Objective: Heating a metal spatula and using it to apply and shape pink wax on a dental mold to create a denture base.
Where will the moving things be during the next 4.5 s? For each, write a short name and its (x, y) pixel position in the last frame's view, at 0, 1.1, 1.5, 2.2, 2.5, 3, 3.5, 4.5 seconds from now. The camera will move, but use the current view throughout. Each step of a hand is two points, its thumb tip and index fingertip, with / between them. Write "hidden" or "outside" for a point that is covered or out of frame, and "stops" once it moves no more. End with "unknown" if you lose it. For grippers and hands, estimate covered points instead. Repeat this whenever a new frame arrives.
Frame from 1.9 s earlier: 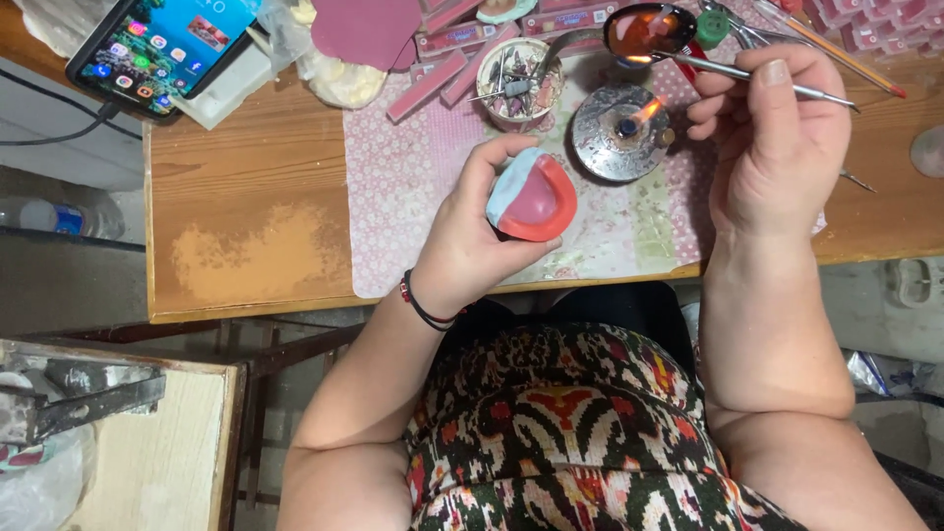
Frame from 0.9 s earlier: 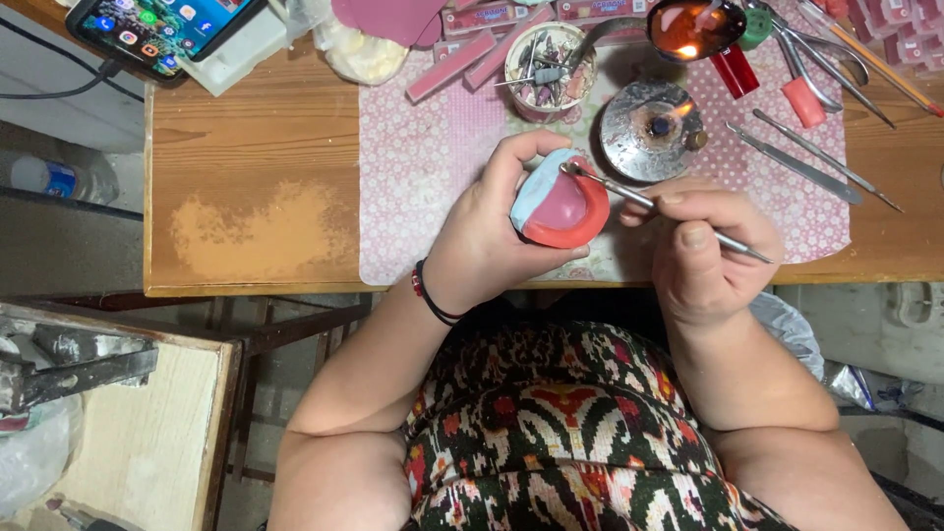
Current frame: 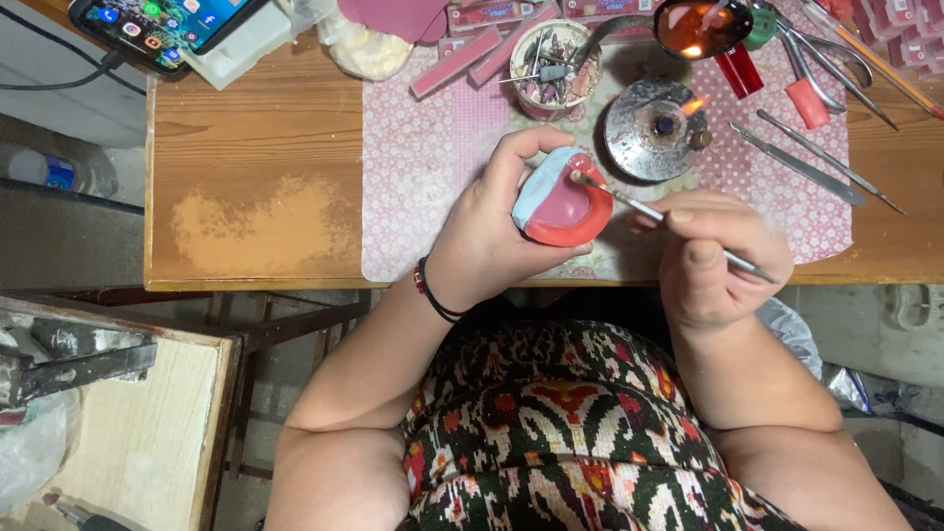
blue dental mold with pink wax: (563, 198) (562, 198) (561, 196) (539, 175) (545, 164) (549, 167) (560, 173) (558, 174)
metal wax spatula: (676, 227) (675, 222) (723, 191) (770, 148) (773, 151) (816, 84) (759, 177) (688, 223)
left hand: (593, 243)/(567, 142) (592, 247)/(566, 144) (587, 247)/(564, 142) (573, 224)/(527, 119) (568, 220)/(535, 115) (572, 216)/(534, 99) (544, 217)/(551, 122) (540, 212)/(547, 123)
right hand: (700, 241)/(680, 218) (690, 242)/(667, 219) (738, 217)/(716, 186) (790, 131)/(766, 137) (798, 129)/(772, 136) (828, 61)/(798, 65) (781, 170)/(745, 161) (688, 225)/(668, 211)

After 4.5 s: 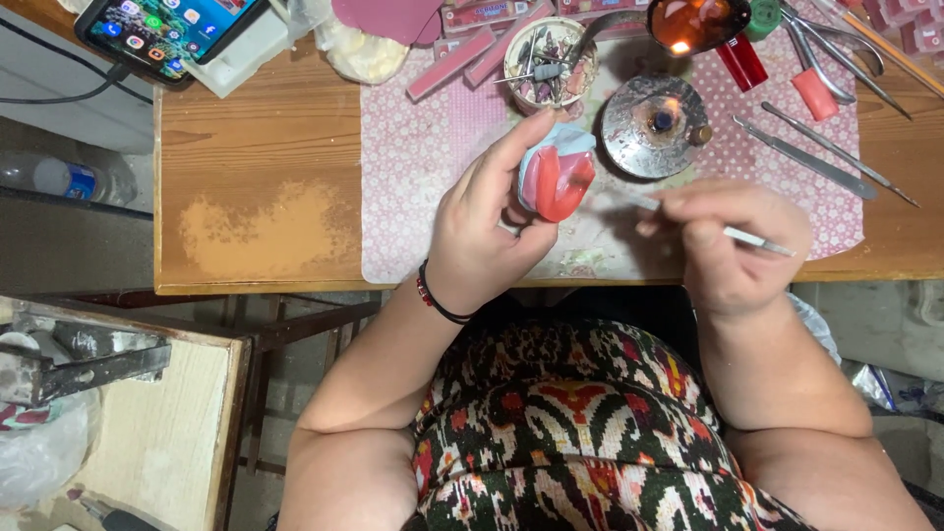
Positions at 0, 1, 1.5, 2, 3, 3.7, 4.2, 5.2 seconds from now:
metal wax spatula: (690, 220) (810, 81) (690, 198) (687, 217) (674, 227) (801, 91) (667, 227) (681, 205)
left hand: (540, 211)/(543, 121) (550, 208)/(532, 116) (544, 203)/(540, 124) (541, 207)/(540, 124) (553, 207)/(530, 123) (556, 202)/(518, 96) (542, 197)/(526, 113) (544, 196)/(525, 117)
right hand: (690, 222)/(671, 208) (827, 66)/(801, 66) (695, 209)/(673, 188) (686, 221)/(666, 206) (679, 235)/(660, 216) (819, 76)/(791, 72) (679, 239)/(654, 219) (684, 230)/(668, 202)

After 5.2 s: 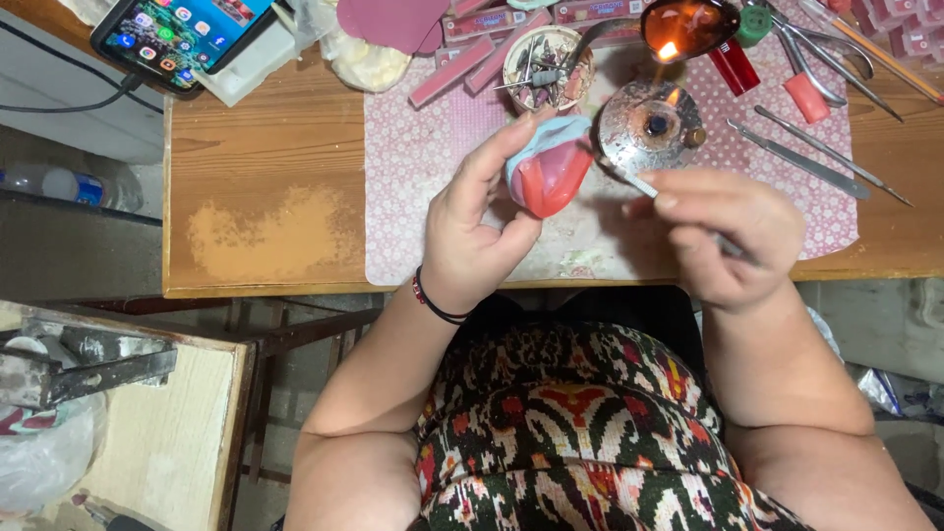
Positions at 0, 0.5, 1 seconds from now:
metal wax spatula: (679, 207) (791, 91) (655, 236)
left hand: (545, 200)/(526, 123) (552, 199)/(510, 118) (546, 198)/(525, 142)
right hand: (682, 231)/(666, 204) (808, 74)/(779, 74) (671, 258)/(651, 228)

